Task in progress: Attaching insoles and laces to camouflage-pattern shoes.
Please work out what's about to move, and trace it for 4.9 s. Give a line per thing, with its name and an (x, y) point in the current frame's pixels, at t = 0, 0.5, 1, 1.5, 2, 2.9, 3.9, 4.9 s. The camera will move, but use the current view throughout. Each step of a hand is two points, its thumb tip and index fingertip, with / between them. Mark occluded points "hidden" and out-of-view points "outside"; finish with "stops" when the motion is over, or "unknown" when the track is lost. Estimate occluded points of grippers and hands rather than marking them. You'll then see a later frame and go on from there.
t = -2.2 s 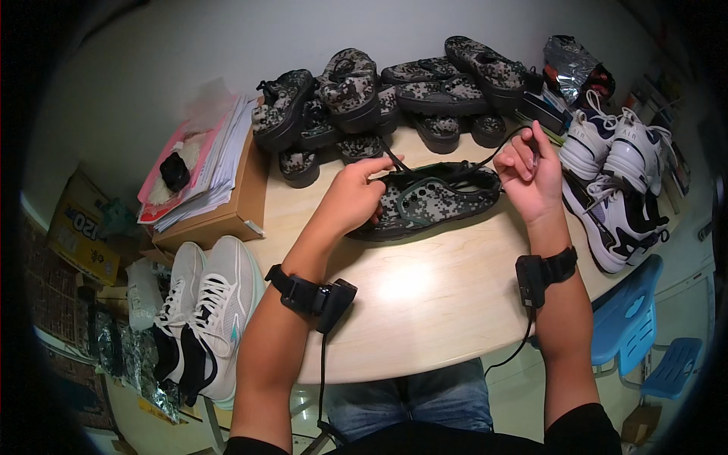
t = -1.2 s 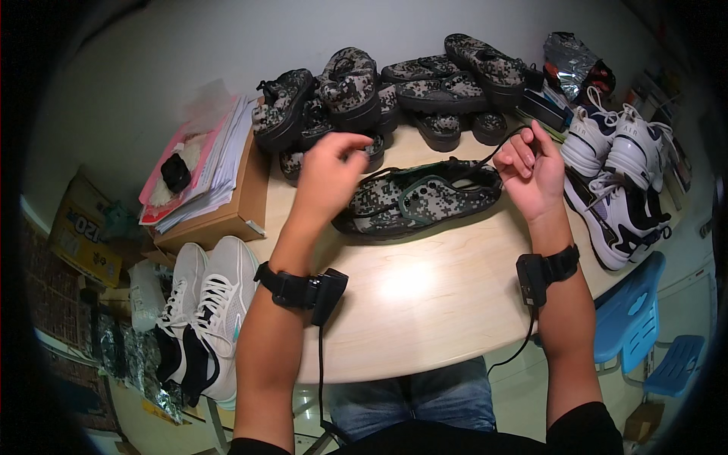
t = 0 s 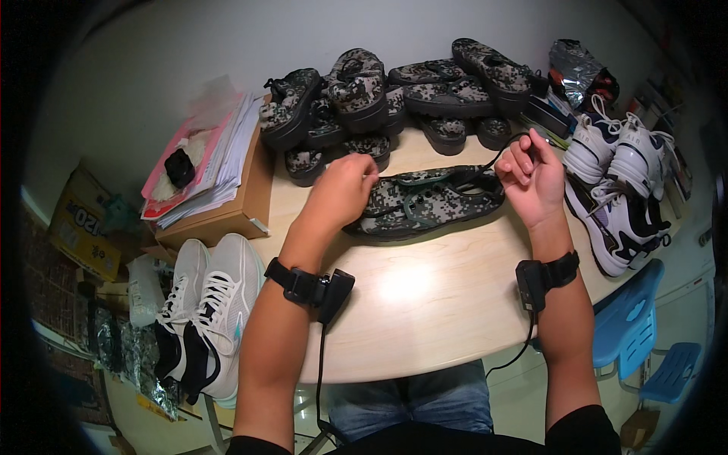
black shoelace: (460, 182) (460, 183) (460, 182) (447, 176) (447, 187) (444, 185) (445, 180) (442, 189)
left hand: (371, 176)/(369, 173) (391, 182)/(390, 172) (356, 164)/(352, 161) (429, 170)/(433, 163) (439, 194)/(440, 185) (440, 182)/(430, 204) (433, 180)/(430, 202) (441, 194)/(437, 209)

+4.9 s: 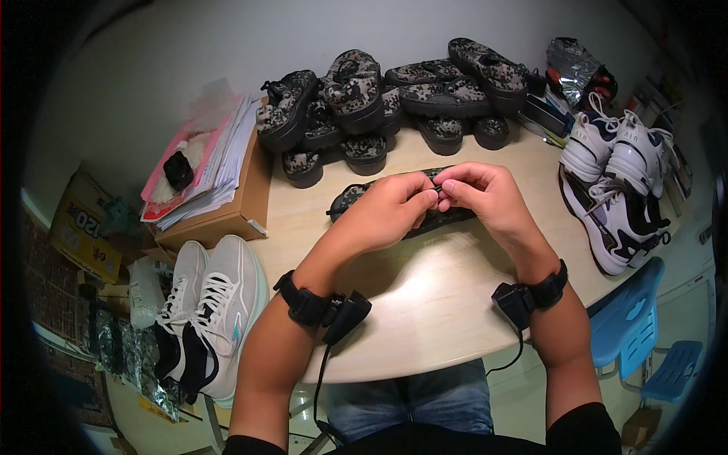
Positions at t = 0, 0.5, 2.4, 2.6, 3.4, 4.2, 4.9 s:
black shoelace: (438, 189) (459, 178) (445, 156) (438, 163) (418, 188) stops
left hand: (437, 194)/(433, 209) (446, 190)/(455, 198) (377, 144)/(360, 167) (418, 161)/(414, 181) (415, 163)/(431, 165) (411, 158)/(427, 156) (411, 157)/(433, 157)
right hand: (447, 183)/(435, 180) (446, 177)/(418, 162) (542, 126)/(513, 123) (501, 135)/(468, 138) (443, 183)/(440, 174) (444, 178)/(440, 169) (433, 195)/(432, 188)

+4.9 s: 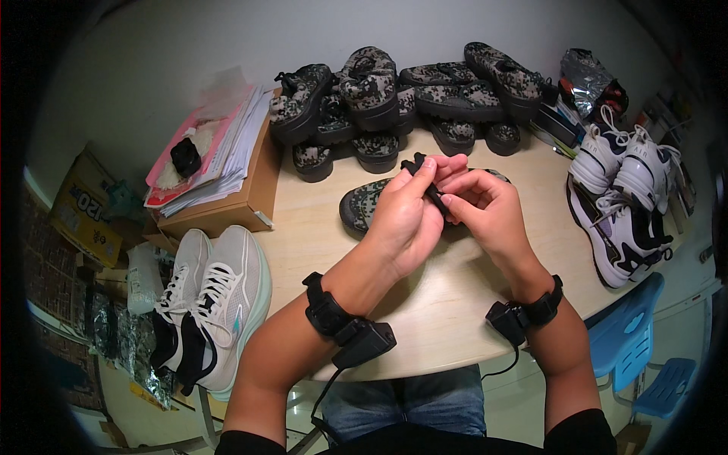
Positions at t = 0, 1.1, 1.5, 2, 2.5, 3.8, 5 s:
black shoelace: (432, 191) (434, 189) (448, 184) (446, 206) (448, 218) (504, 192) (421, 185)
left hand: (426, 158)/(448, 159) (392, 148)/(411, 152) (388, 133)/(400, 149) (437, 155)/(465, 191) (445, 170)/(458, 204) (487, 213)/(490, 171) (402, 137)/(422, 154)
right hand: (446, 197)/(445, 190) (453, 199)/(457, 193) (478, 182)/(484, 180) (465, 197)/(464, 190) (461, 201)/(456, 192) (532, 169)/(532, 158) (441, 210)/(444, 199)

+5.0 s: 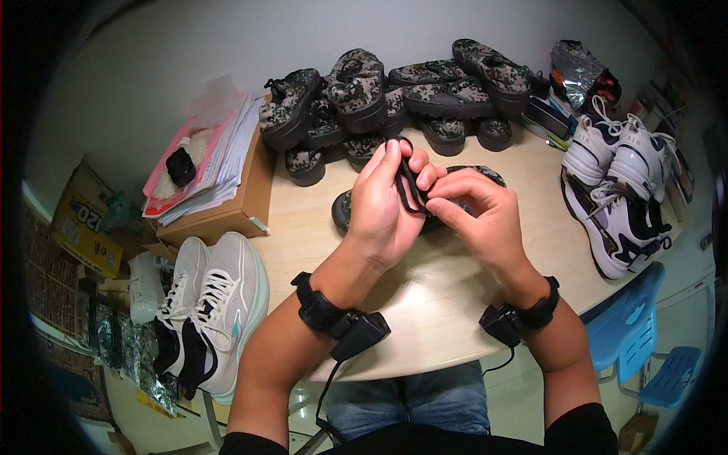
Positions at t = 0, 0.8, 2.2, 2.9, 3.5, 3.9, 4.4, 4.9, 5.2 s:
camouflage shoe: (432, 216) (432, 216) (436, 206) (425, 204) (431, 168) (425, 193) (431, 196) (446, 170) (490, 99)
black shoelace: (408, 184) (461, 146) (473, 183) hidden hidden hidden hidden hidden hidden
left hand: (387, 137)/(407, 154) (398, 175)/(387, 191) (430, 219)/(417, 203) (408, 198)/(409, 192) (374, 141)/(363, 134) (412, 187)/(416, 153) (425, 190)/(431, 152) (435, 200)/(439, 168) (389, 128)/(392, 100)
right hand: (430, 208)/(432, 197) (498, 161)/(498, 153) (490, 164)/(484, 172) (476, 191)/(479, 180) (514, 193)/(529, 148) (497, 204)/(508, 156) (496, 205)/(507, 152) (516, 199)/(521, 140) (570, 157)/(580, 113)

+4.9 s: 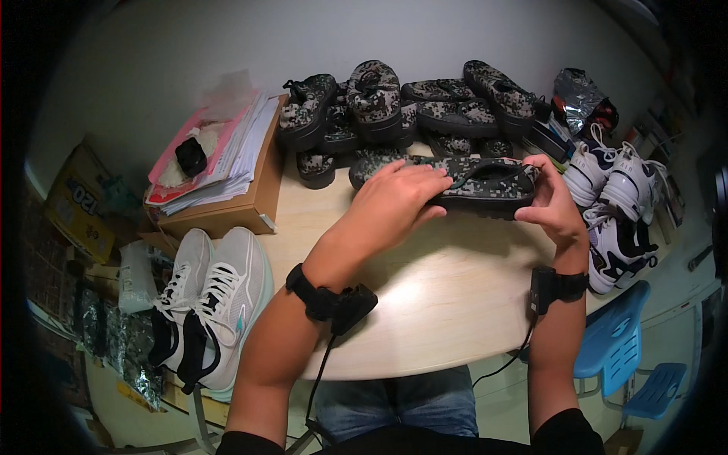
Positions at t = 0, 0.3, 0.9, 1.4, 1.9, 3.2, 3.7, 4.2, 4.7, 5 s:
camouflage shoe: (455, 184) (499, 123) (450, 92) (445, 93) (447, 94) stops
left hand: (441, 211)/(447, 182) (410, 142)/(416, 116) (322, 108)/(319, 89) (322, 119)/(318, 96) (319, 120)/(317, 101) (346, 125)/(349, 111) (402, 178)/(408, 171) (380, 175)/(385, 172) (305, 137)/(295, 116) (308, 132)/(269, 117)
right hand: (515, 215)/(522, 162) (566, 179)/(578, 140) (456, 116)/(483, 96) (438, 124)/(463, 101) (442, 125)/(468, 92) (463, 113)/(480, 98) (493, 128)/(526, 114) (492, 132)/(524, 118) (508, 101)/(557, 92) (386, 129)/(408, 76)

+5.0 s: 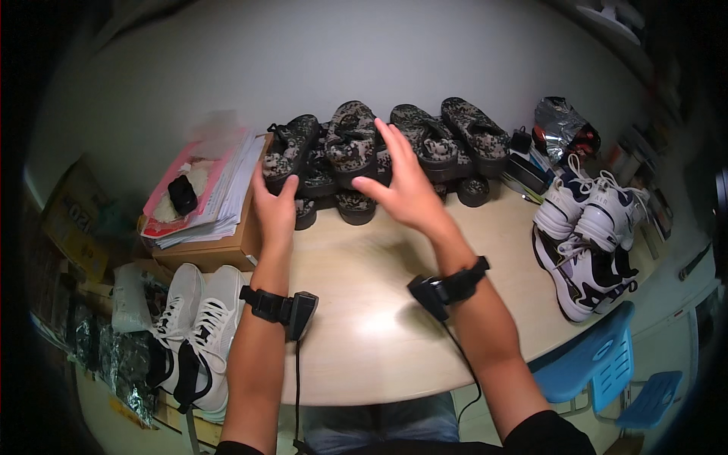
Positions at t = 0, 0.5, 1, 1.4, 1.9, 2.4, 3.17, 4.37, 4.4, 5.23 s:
laced camouflage shoe: (289, 150) (287, 152) (292, 151) (287, 130) (363, 121) (369, 246) (362, 245) (368, 247) (369, 248) (370, 263)
left hand: (293, 176)/(257, 159) (302, 178)/(266, 159) (313, 178)/(272, 160) (304, 167)/(265, 150) (248, 157)/(286, 123) (294, 235)/(315, 228) (291, 229)/(311, 223) (291, 231)/(299, 226) (292, 230)/(299, 226) (367, 226)/(364, 218)
right hand: (363, 177)/(384, 123) (341, 182)/(369, 137) (344, 182)/(372, 141) (344, 160)/(384, 120) (529, 110)/(495, 96) (442, 209)/(435, 207) (432, 214)/(421, 213) (437, 216)/(430, 212) (440, 216)/(434, 210) (391, 229)/(386, 236)

